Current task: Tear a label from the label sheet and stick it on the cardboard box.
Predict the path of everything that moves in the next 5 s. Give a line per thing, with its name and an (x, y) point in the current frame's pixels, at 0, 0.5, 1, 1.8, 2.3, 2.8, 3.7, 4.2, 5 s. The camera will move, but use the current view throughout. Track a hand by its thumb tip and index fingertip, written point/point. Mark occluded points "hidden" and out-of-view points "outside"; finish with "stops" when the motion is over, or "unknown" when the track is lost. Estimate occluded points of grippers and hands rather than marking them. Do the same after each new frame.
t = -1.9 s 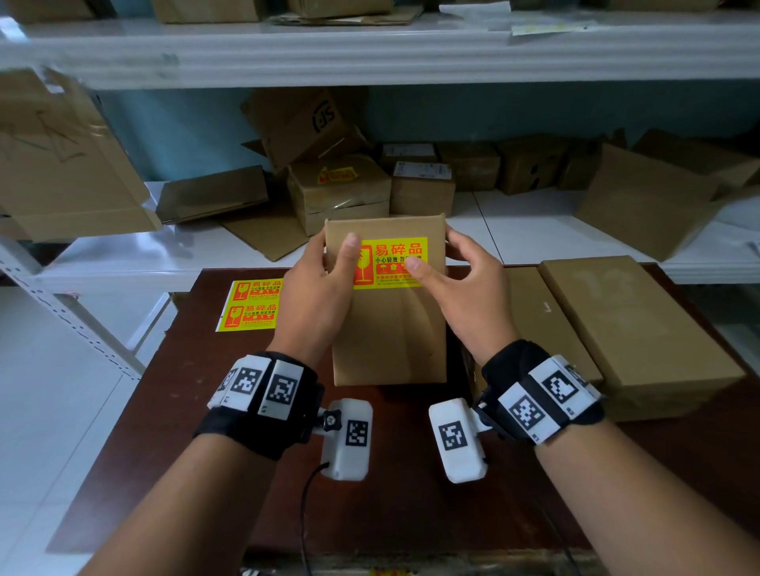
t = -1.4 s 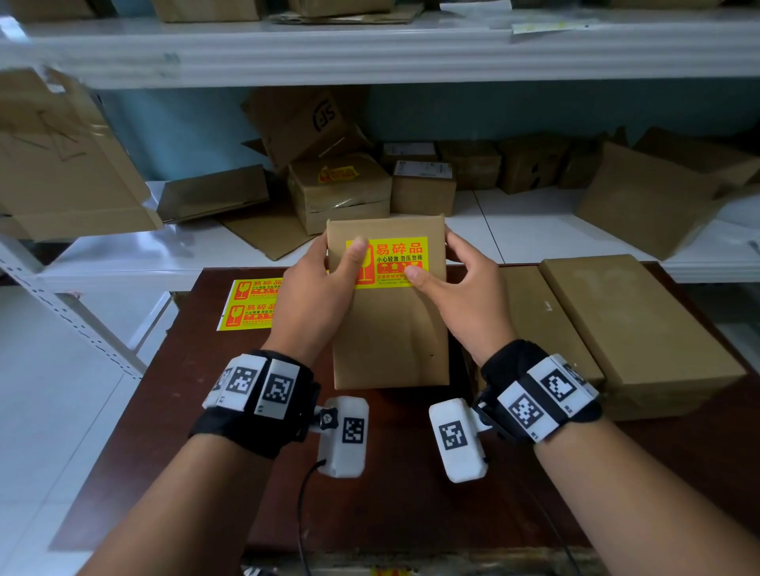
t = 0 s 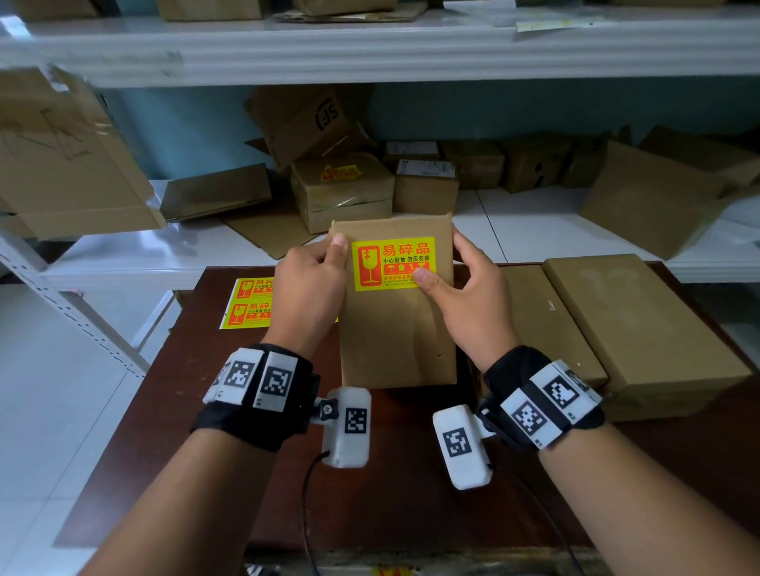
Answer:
cardboard box with yellow label: (395, 303) (396, 303) (397, 300) (412, 300) (406, 298) (403, 299) (412, 297) (418, 296) (388, 301)
left hand: (338, 231)/(350, 275) (357, 239)/(359, 268) (382, 271)/(364, 250) (368, 275)/(375, 231) (350, 280)/(366, 241) (346, 283)/(354, 239) (367, 276)/(364, 225) (371, 279)/(361, 229) (367, 234)/(339, 242)
right hand: (417, 267)/(439, 229) (416, 268)/(441, 226) (420, 265)/(445, 225) (413, 260)/(435, 242) (425, 256)/(427, 244) (445, 256)/(429, 234) (468, 230)/(455, 247) (458, 228)/(467, 264) (422, 242)/(427, 232)

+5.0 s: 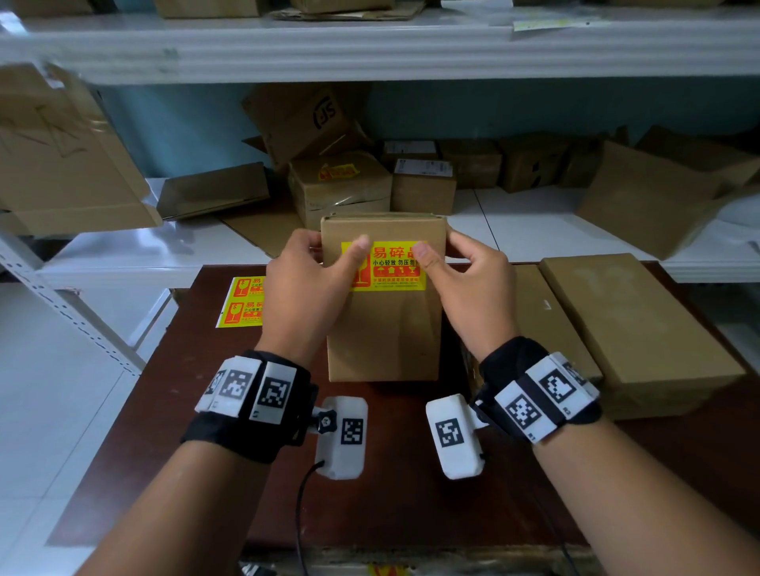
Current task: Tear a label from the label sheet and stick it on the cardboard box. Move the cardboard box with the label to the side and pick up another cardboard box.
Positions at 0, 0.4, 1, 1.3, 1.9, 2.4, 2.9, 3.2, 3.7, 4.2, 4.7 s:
cardboard box with yellow label: (384, 299) (408, 299) (378, 299) (385, 298) (390, 292) (401, 296) (409, 296) (414, 293) (483, 259) stops
plain cardboard box: (540, 315) (540, 315) (540, 315) (540, 315) (540, 315) (540, 315) (540, 315) (540, 315) (554, 339) (596, 314) (462, 235)
left hand: (363, 232)/(335, 240) (365, 237)/(356, 232) (388, 254)/(333, 236) (337, 239)/(337, 233) (345, 272)/(331, 230) (371, 297)/(358, 257) (386, 294)/(375, 258) (388, 290)/(380, 262) (481, 345)/(481, 362) (519, 330)/(516, 323) (388, 248)/(382, 238)
right hand: (418, 241)/(423, 230) (392, 256)/(456, 227) (431, 245)/(433, 230) (416, 251)/(419, 234) (435, 264)/(450, 221) (427, 285)/(442, 238) (426, 283)/(437, 242) (459, 266)/(460, 240) (527, 271)/(530, 253) (578, 258)/(577, 241) (484, 252)/(491, 207)

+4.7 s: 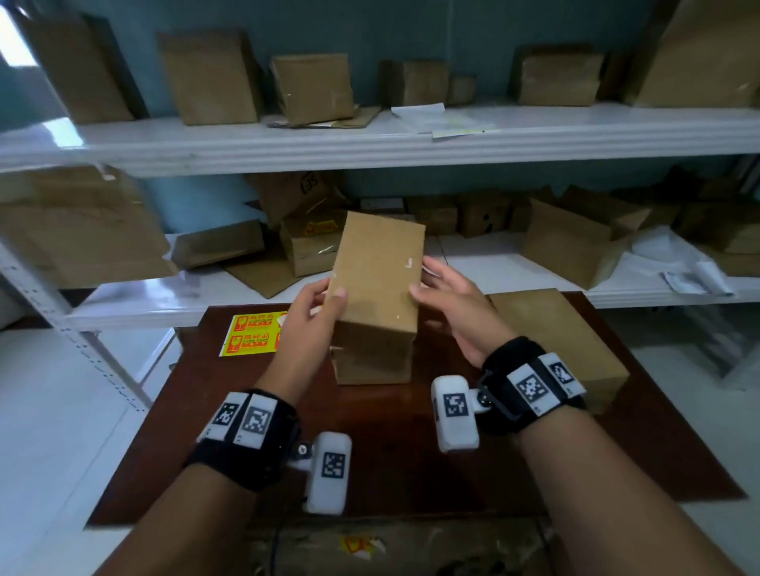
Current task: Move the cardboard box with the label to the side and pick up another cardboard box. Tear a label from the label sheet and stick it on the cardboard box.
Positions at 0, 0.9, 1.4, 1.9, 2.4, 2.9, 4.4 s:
cardboard box with yellow label: (372, 366) (372, 366) (372, 366) (372, 366) (372, 366) (379, 281) (400, 292)
plain cardboard box: (378, 279) (378, 275) (297, 325) (323, 353) (353, 362) (356, 368) (356, 368)
partly used yellow label sheet: (313, 318) (313, 318) (313, 318) (313, 318) (313, 318) (313, 318) (342, 309)
left hand: (343, 288)/(342, 281) (372, 270)/(364, 272) (281, 322)/(282, 315) (312, 347)/(312, 341) (340, 333)/(345, 354) (319, 333)/(316, 327) (334, 343)/(326, 341)
right hand: (408, 289)/(418, 258) (409, 273)/(413, 264) (336, 326)/(348, 311) (354, 336)/(367, 325) (386, 355)/(397, 310) (402, 321)/(402, 300) (399, 336)/(406, 301)

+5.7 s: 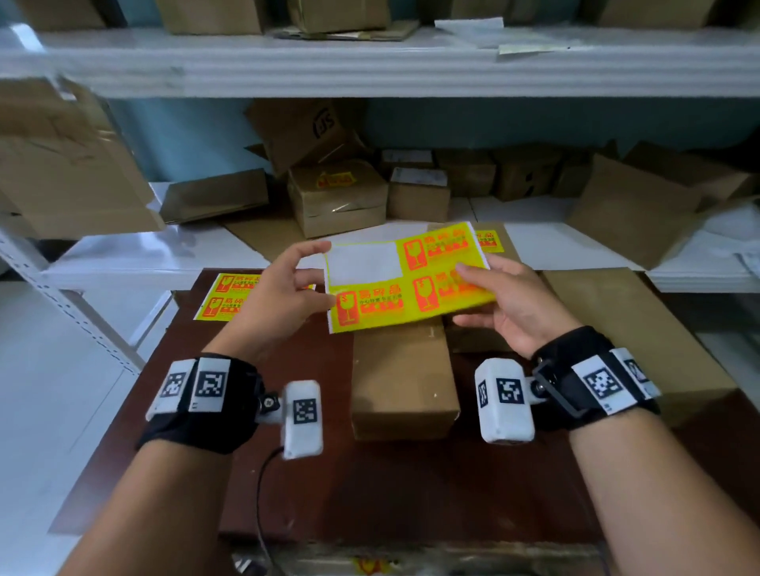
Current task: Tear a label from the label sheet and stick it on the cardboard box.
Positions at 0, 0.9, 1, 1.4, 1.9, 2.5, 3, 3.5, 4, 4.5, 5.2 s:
partly used yellow label sheet: (406, 279) (380, 315) (382, 313) (381, 314) (392, 332) (386, 333) (388, 333) (387, 336) (393, 338) stops
left hand: (333, 301)/(331, 250) (371, 280)/(378, 287) (369, 278)/(377, 285) (372, 270)/(377, 278) (396, 288)/(398, 296) (394, 286)/(396, 293) (390, 285)/(401, 289) (396, 290)/(398, 291) (398, 287)/(405, 290) (396, 288)/(404, 291) (402, 296)/(403, 295)
right hand: (454, 267)/(449, 261) (429, 282)/(423, 275) (428, 279)/(425, 267) (428, 267)/(421, 253) (408, 283)/(406, 276) (404, 287)/(405, 282) (407, 284)/(406, 278) (401, 284)/(405, 286) (402, 279)/(409, 289) (406, 276)/(407, 288) (409, 279)/(408, 291)

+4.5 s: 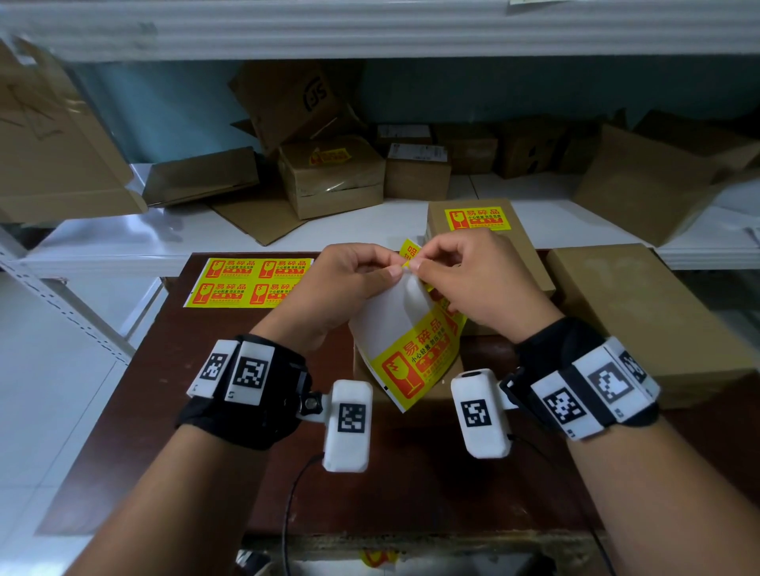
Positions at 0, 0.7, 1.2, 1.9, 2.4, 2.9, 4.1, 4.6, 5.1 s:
left hand: (398, 269)/(407, 272) (405, 277)/(407, 275) (402, 277)/(405, 278) (396, 275)/(399, 274) (395, 272)/(397, 272) (396, 274)/(398, 271) (392, 275)/(398, 271) (391, 274)/(396, 271) (386, 272)/(390, 270)
right hand: (410, 256)/(410, 268) (412, 259)/(412, 271) (416, 259)/(418, 274) (421, 255)/(418, 274) (404, 272)/(407, 272) (406, 271)/(412, 276) (413, 269)/(411, 276) (416, 267)/(417, 278) (418, 262)/(421, 277)

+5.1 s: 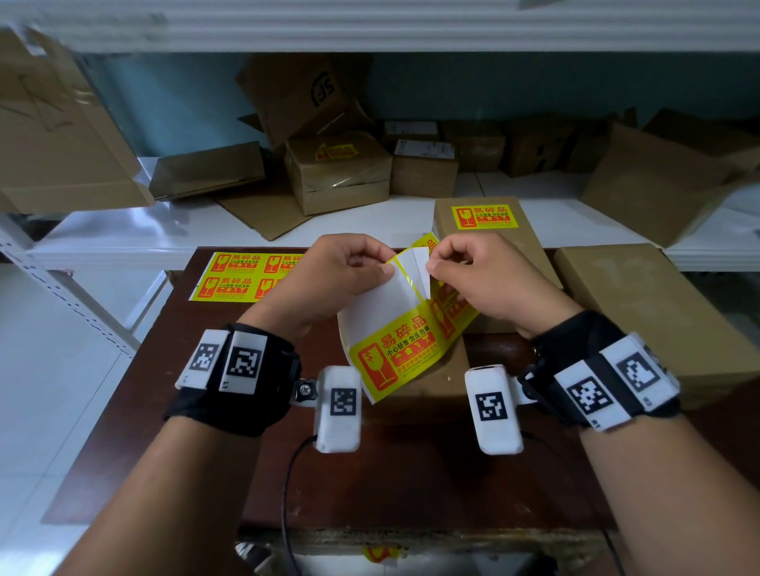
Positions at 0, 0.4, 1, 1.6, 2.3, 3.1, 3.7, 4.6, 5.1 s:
partly used yellow label sheet: (405, 316) (404, 311) (411, 288) (398, 277) (394, 276) (391, 278) (388, 279) stops
left hand: (393, 267)/(397, 265) (386, 266)/(390, 263) (376, 250)/(340, 233) (358, 265)/(332, 222) (353, 262)/(342, 226) (350, 268)/(358, 252) (345, 269)/(356, 249) (340, 266)/(349, 250) (341, 264)/(338, 242)
right hand: (425, 258)/(428, 273) (427, 261)/(427, 273) (446, 244)/(440, 253) (447, 244)/(440, 255) (448, 246)/(442, 255) (451, 249)/(444, 257) (454, 249)/(447, 261) (463, 247)/(453, 257) (465, 247)/(457, 254)

